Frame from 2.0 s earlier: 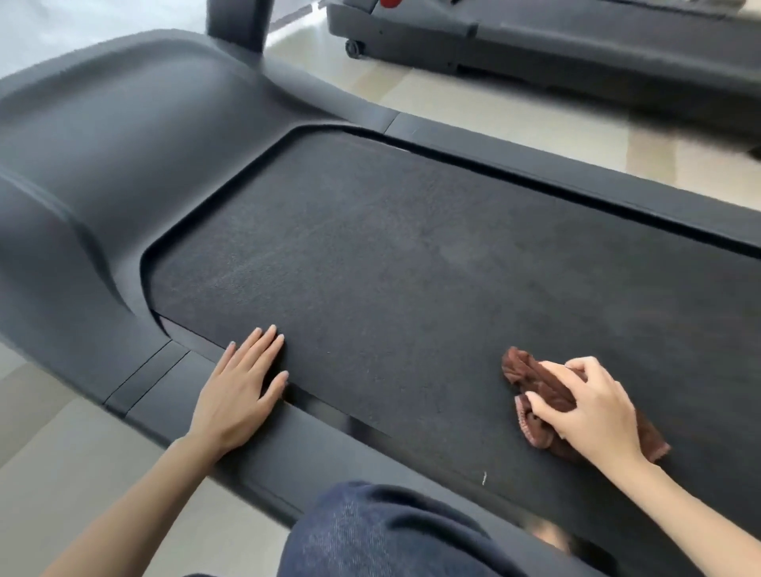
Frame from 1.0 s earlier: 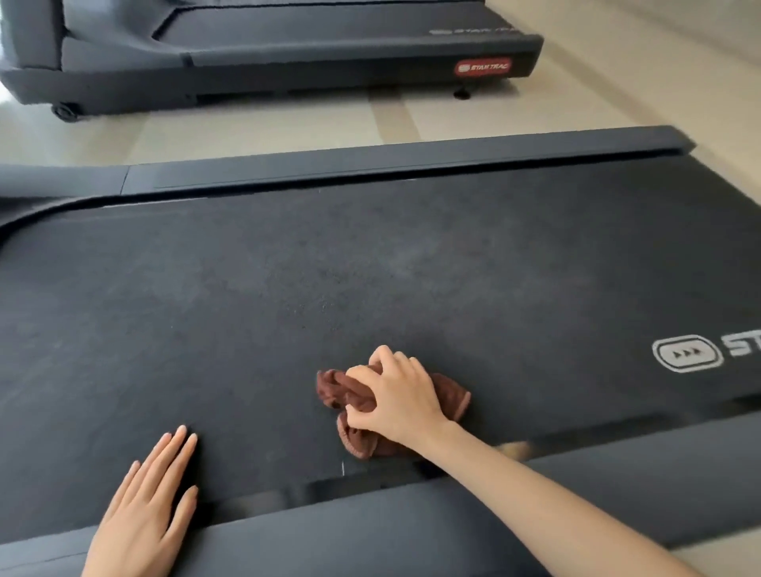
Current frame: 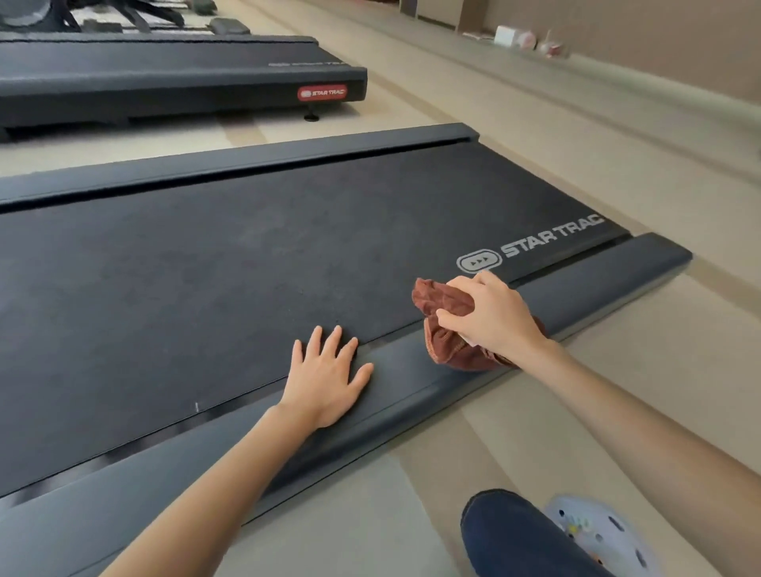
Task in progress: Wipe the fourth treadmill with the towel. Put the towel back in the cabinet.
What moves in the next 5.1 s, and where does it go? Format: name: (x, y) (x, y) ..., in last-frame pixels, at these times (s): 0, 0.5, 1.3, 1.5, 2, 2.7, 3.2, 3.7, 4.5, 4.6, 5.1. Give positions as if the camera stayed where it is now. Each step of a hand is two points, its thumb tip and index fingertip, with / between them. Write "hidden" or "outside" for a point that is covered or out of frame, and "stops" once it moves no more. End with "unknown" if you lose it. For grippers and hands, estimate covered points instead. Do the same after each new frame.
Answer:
brown towel: (461, 326) (695, 379) outside outside outside hidden outside outside outside outside outside
left hand: (367, 360)/(355, 332) (580, 353)/(581, 325) outside outside outside unknown
right hand: (437, 313)/(445, 294) (668, 353)/(670, 336) outside outside outside unknown

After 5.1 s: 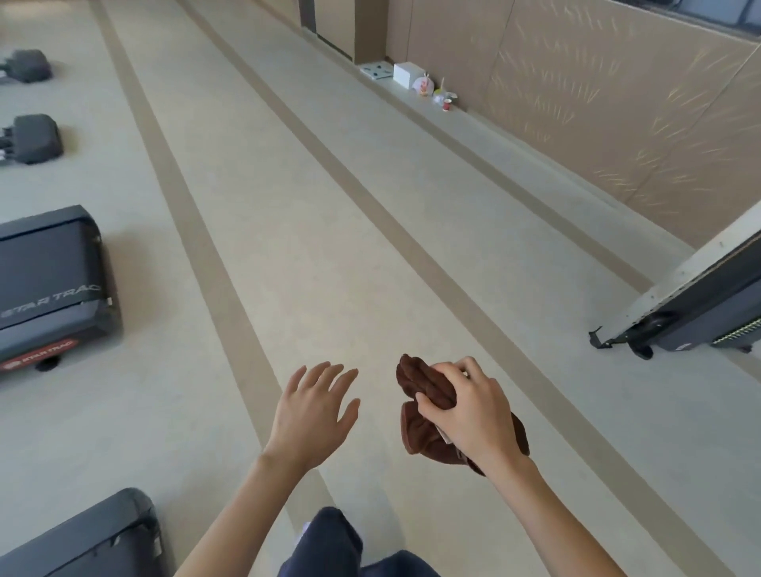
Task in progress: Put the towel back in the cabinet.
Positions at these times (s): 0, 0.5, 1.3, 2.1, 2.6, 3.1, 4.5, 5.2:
brown towel: (440, 414) (368, 270) (374, 172) (352, 106) (334, 81) (341, 51) (325, 11) outside
left hand: (354, 401)/(350, 378) (308, 266)/(311, 248) (326, 153)/(329, 147) (321, 96)/(322, 93) (303, 75)/(305, 73) (312, 45)/(312, 42) (307, 5)/(308, 6) outside
right hand: (419, 397)/(431, 377) (352, 257)/(362, 244) (362, 163)/(369, 159) (344, 98)/(350, 97) (327, 74)/(334, 73) (335, 45)/(340, 44) (320, 7)/(324, 7) outside

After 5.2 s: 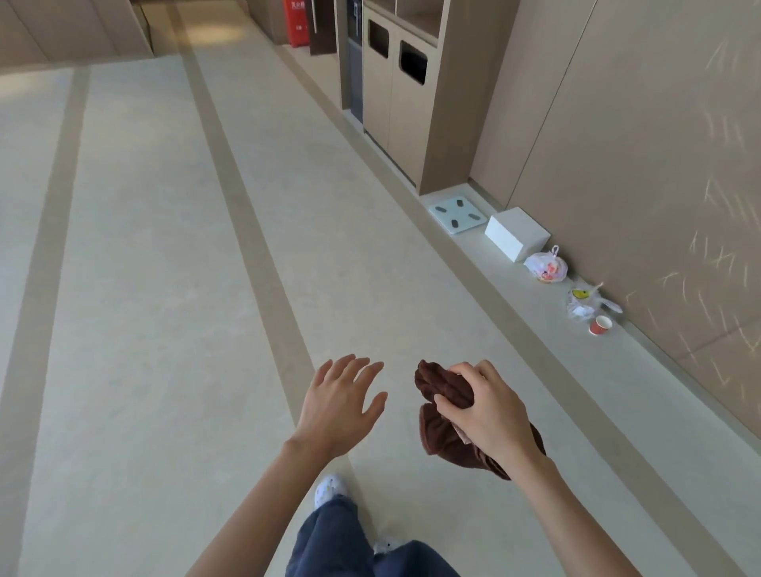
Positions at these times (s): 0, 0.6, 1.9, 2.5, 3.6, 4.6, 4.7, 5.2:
brown towel: (458, 421) (419, 235) (425, 112) (394, 63) (399, 25) (413, 12) (415, 12) (425, 18)
left hand: (383, 389)/(380, 356) (366, 211)/(366, 197) (392, 100)/(390, 96) (369, 60)/(369, 57) (383, 23)/(385, 22) (403, 8)/(408, 7) (406, 7)/(411, 6) (413, 13)/(418, 14)
right hand: (438, 397)/(447, 377) (406, 221)/(414, 213) (417, 104)/(421, 102) (387, 58)/(392, 56) (394, 20)/(399, 20) (411, 8)/(418, 7) (413, 7)/(421, 6) (424, 11)/(433, 11)

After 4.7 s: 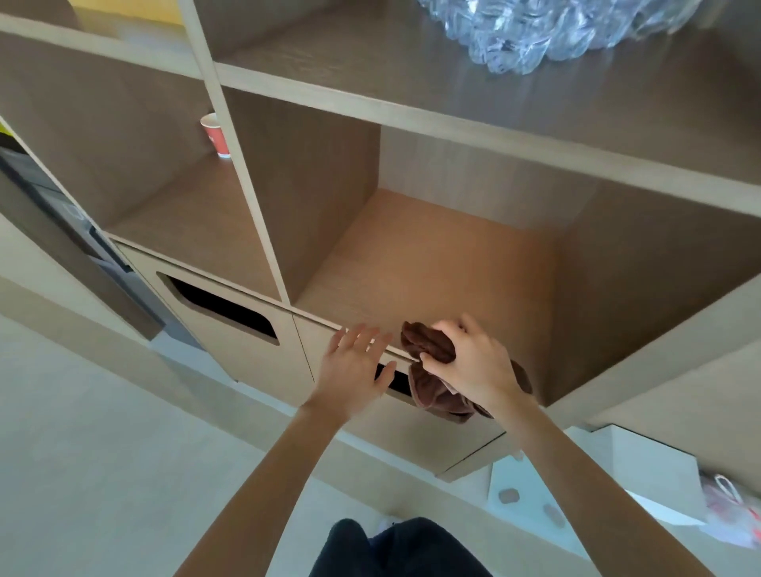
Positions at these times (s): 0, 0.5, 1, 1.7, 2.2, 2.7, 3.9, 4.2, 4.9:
brown towel: (445, 374) (420, 316) (420, 315) (414, 325) (418, 333) (397, 318) (387, 293) (386, 301) (410, 313)
left hand: (391, 358)/(390, 331) (377, 319)/(380, 300) (392, 310)/(401, 278) (383, 305)/(385, 303) (411, 324)/(426, 299) (395, 297)/(429, 296) (353, 352)/(376, 323) (355, 329)/(368, 317) (376, 285)/(382, 278)
right hand: (421, 354)/(430, 328) (406, 298)/(421, 278) (443, 340)/(448, 325) (437, 329)/(446, 325) (450, 339)/(447, 333) (419, 351)/(413, 345) (412, 336)/(425, 317) (419, 355)/(419, 337) (440, 304)/(446, 303)

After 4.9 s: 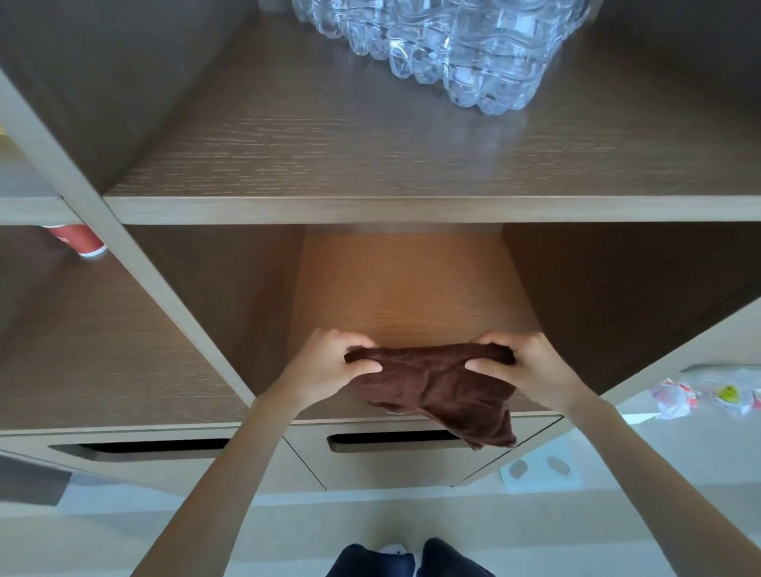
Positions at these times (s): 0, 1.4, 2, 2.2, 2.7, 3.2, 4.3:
brown towel: (434, 383) (433, 372) (427, 371) (442, 365) (461, 353) (474, 311) (473, 254)
left hand: (380, 365)/(381, 352) (427, 384)/(425, 345) (409, 386)/(400, 347) (427, 376)/(418, 339) (433, 416)/(433, 378) (453, 357)/(453, 328) (459, 295)/(447, 272)
right hand: (467, 365)/(467, 357) (468, 351)/(467, 326) (456, 386)/(455, 358) (473, 385)/(474, 358) (482, 427)/(486, 395) (496, 359)/(497, 333) (485, 285)/(492, 271)

